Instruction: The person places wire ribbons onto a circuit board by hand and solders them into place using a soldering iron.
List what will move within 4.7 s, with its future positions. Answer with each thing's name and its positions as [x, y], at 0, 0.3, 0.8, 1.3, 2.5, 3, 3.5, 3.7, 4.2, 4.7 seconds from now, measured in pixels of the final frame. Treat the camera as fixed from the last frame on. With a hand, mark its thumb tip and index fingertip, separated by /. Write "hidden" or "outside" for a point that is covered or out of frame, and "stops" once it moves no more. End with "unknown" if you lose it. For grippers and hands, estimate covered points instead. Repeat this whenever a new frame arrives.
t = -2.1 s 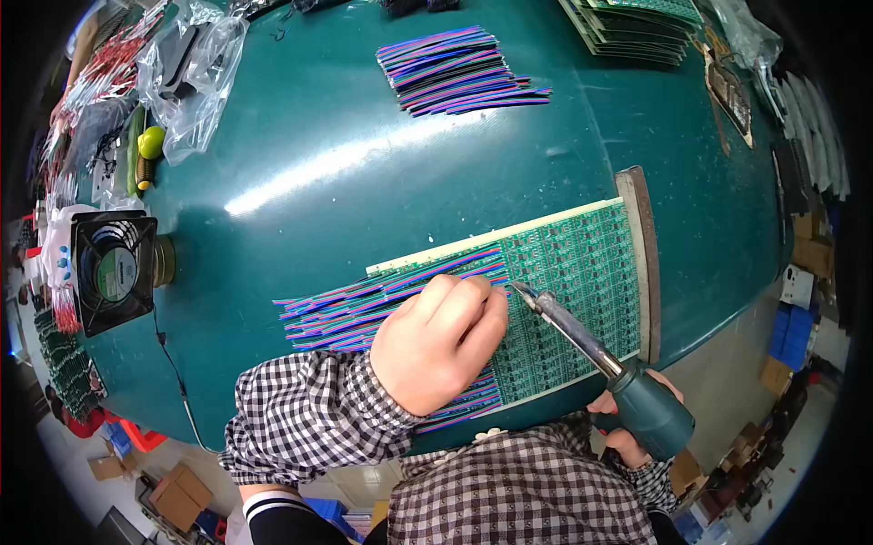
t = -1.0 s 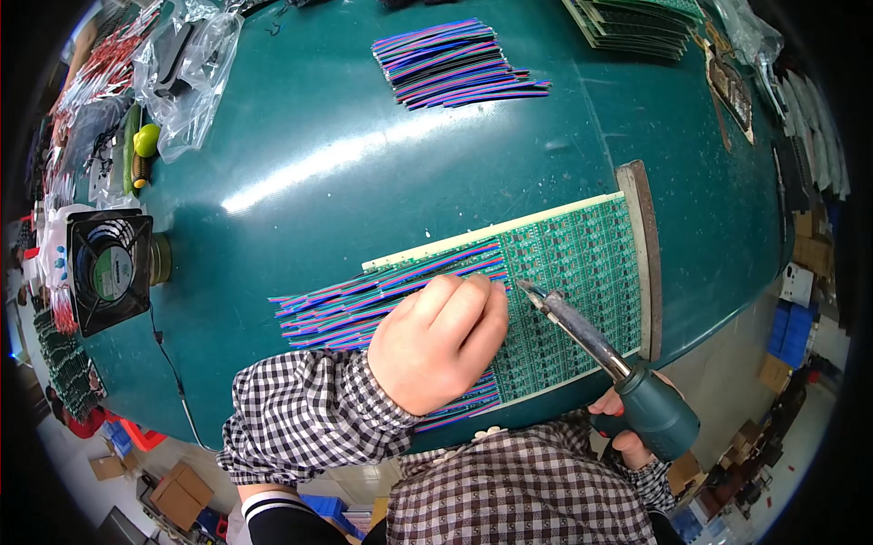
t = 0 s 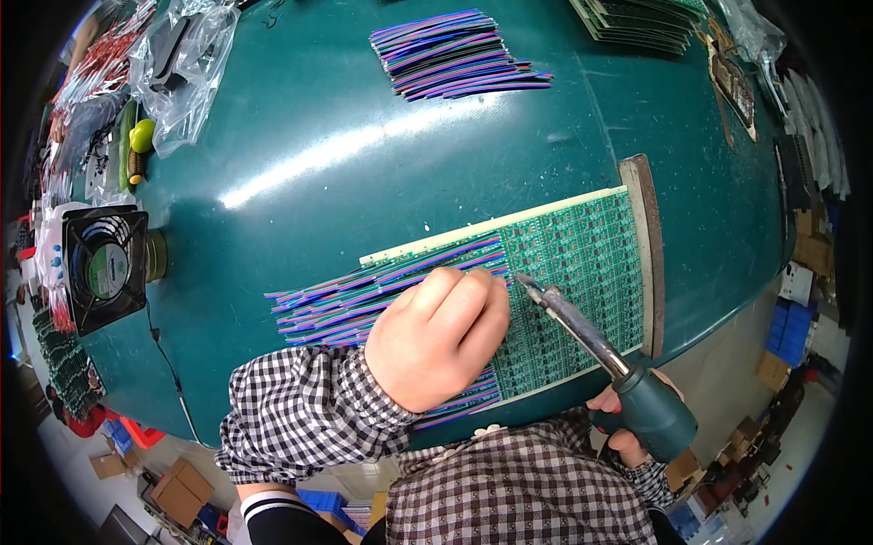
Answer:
left hand: [478, 328]/[497, 288] [478, 326]/[496, 287] [475, 325]/[498, 283] [479, 320]/[493, 288] [478, 319]/[495, 288] [481, 321]/[498, 292] [473, 328]/[499, 283] [454, 350]/[501, 317] [442, 101]/[440, 89] [432, 106]/[436, 97]
right hand: [599, 441]/[600, 395] [607, 442]/[604, 391] [603, 445]/[601, 400] [602, 445]/[599, 400] [599, 447]/[596, 405] [597, 465]/[608, 409] [702, 404]/[655, 348] [718, 388]/[674, 338] [722, 377]/[680, 334] [719, 386]/[675, 334]

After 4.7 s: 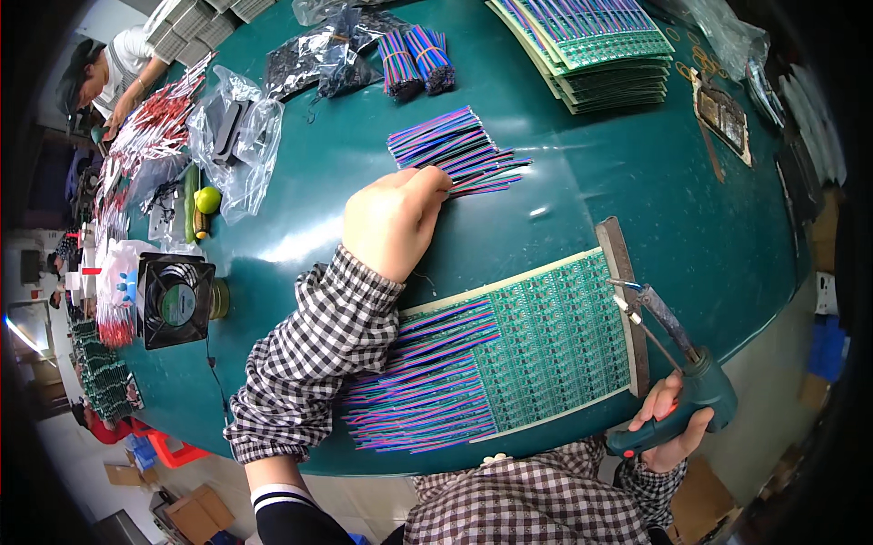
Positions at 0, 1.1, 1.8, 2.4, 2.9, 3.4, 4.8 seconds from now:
multicolored wire ribbon: [460, 189] [499, 347] [500, 342] [451, 286] [413, 242] [443, 242] [500, 338]
left hand: [439, 195]/[441, 188] [480, 364]/[494, 346] [482, 373]/[497, 344] [475, 366]/[495, 338] [405, 245]/[394, 221] [434, 244]/[427, 236] [476, 367]/[498, 343]
right hand: [710, 417]/[667, 372] [696, 434]/[655, 388] [632, 474]/[614, 424] [640, 467]/[618, 417] [678, 434]/[645, 376] [692, 427]/[662, 372] [670, 445]/[650, 382]

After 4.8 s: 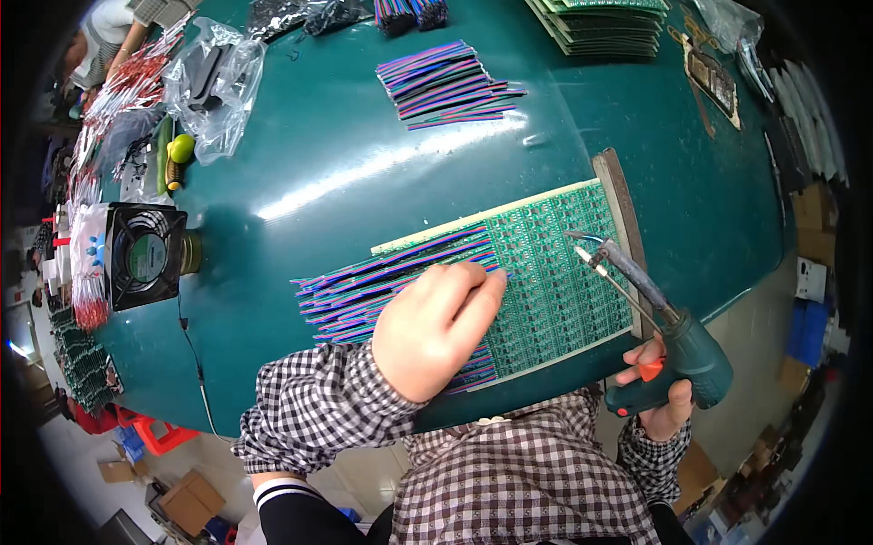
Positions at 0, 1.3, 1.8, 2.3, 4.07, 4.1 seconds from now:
right hand: [682, 392]/[653, 328] [602, 430]/[602, 392] [582, 446]/[606, 381] [574, 442]/[602, 377] [589, 437]/[601, 392] [589, 436]/[602, 390]

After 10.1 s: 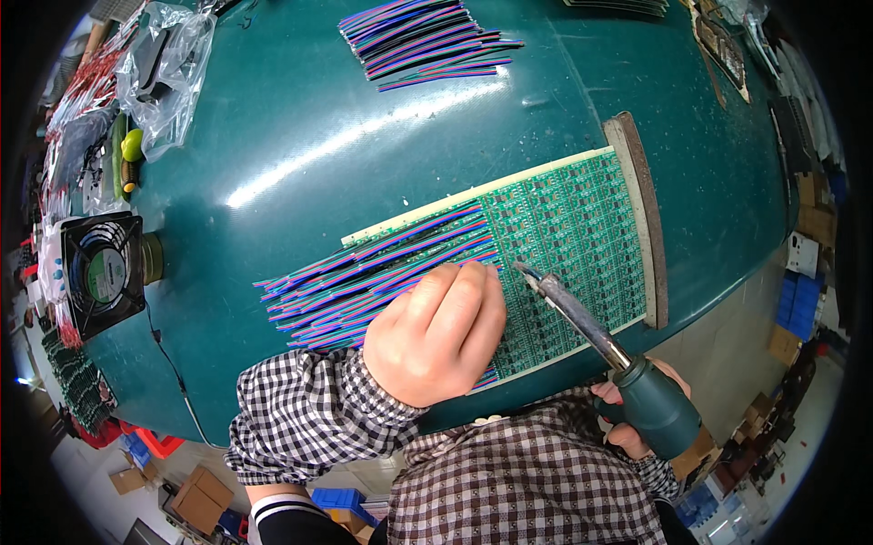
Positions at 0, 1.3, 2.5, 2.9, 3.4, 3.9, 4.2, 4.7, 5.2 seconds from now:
multicolored wire ribbon: hidden hidden [447, 183] [461, 195] [358, 150] [344, 181] [349, 182] [487, 303] [496, 273]
left hand: [476, 304]/[487, 277] [425, 103]/[421, 94] [427, 197]/[429, 180] [441, 213]/[440, 166] [344, 199]/[364, 178] [351, 198]/[342, 177] [353, 188]/[346, 173] [457, 329]/[474, 307] [473, 322]/[493, 279]
right hand: [587, 449]/[610, 375] [725, 327]/[688, 288] [720, 378]/[676, 321] [717, 383]/[672, 321] [719, 371]/[672, 315] [720, 369]/[672, 315] [717, 379]/[670, 322] [718, 390]/[673, 332] [698, 413]/[661, 350]

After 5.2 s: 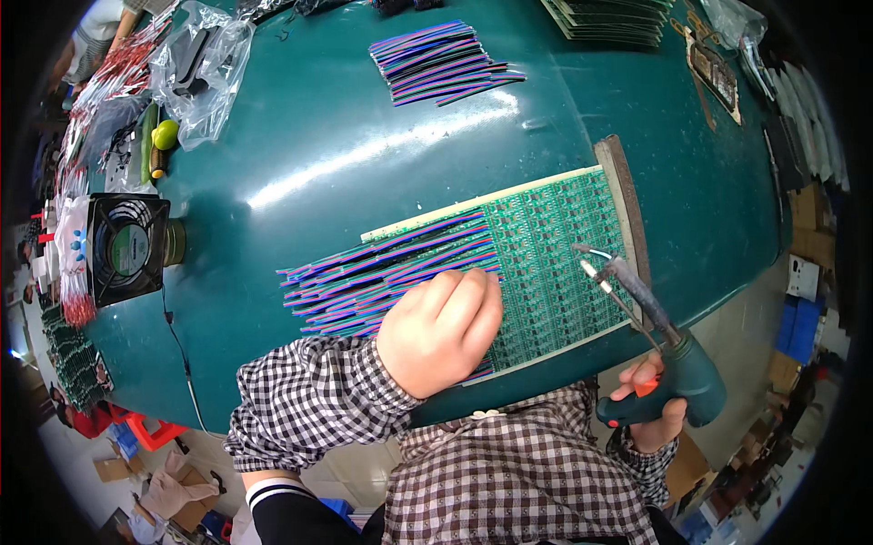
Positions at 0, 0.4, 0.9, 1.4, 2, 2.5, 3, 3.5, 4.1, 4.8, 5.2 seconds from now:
multicolored wire ribbon: [496, 274] [497, 276] [497, 277] [497, 274] [537, 341] [545, 374] [546, 368] [499, 280] stops
left hand: [475, 317]/[494, 278] [477, 319]/[497, 279] [476, 319]/[498, 279] [474, 310]/[498, 281] [495, 344]/[521, 330] [515, 377]/[540, 367] [513, 372]/[535, 363] [473, 309]/[497, 285] stops
right hand: [685, 411]/[648, 353] [608, 436]/[609, 385] [599, 433]/[600, 393] [589, 434]/[597, 389] [634, 378]/[616, 322] [554, 367]/[563, 347] [602, 353]/[607, 295] [622, 425]/[617, 370] [581, 434]/[596, 380] [568, 434]/[587, 383] [573, 437]/[588, 385]

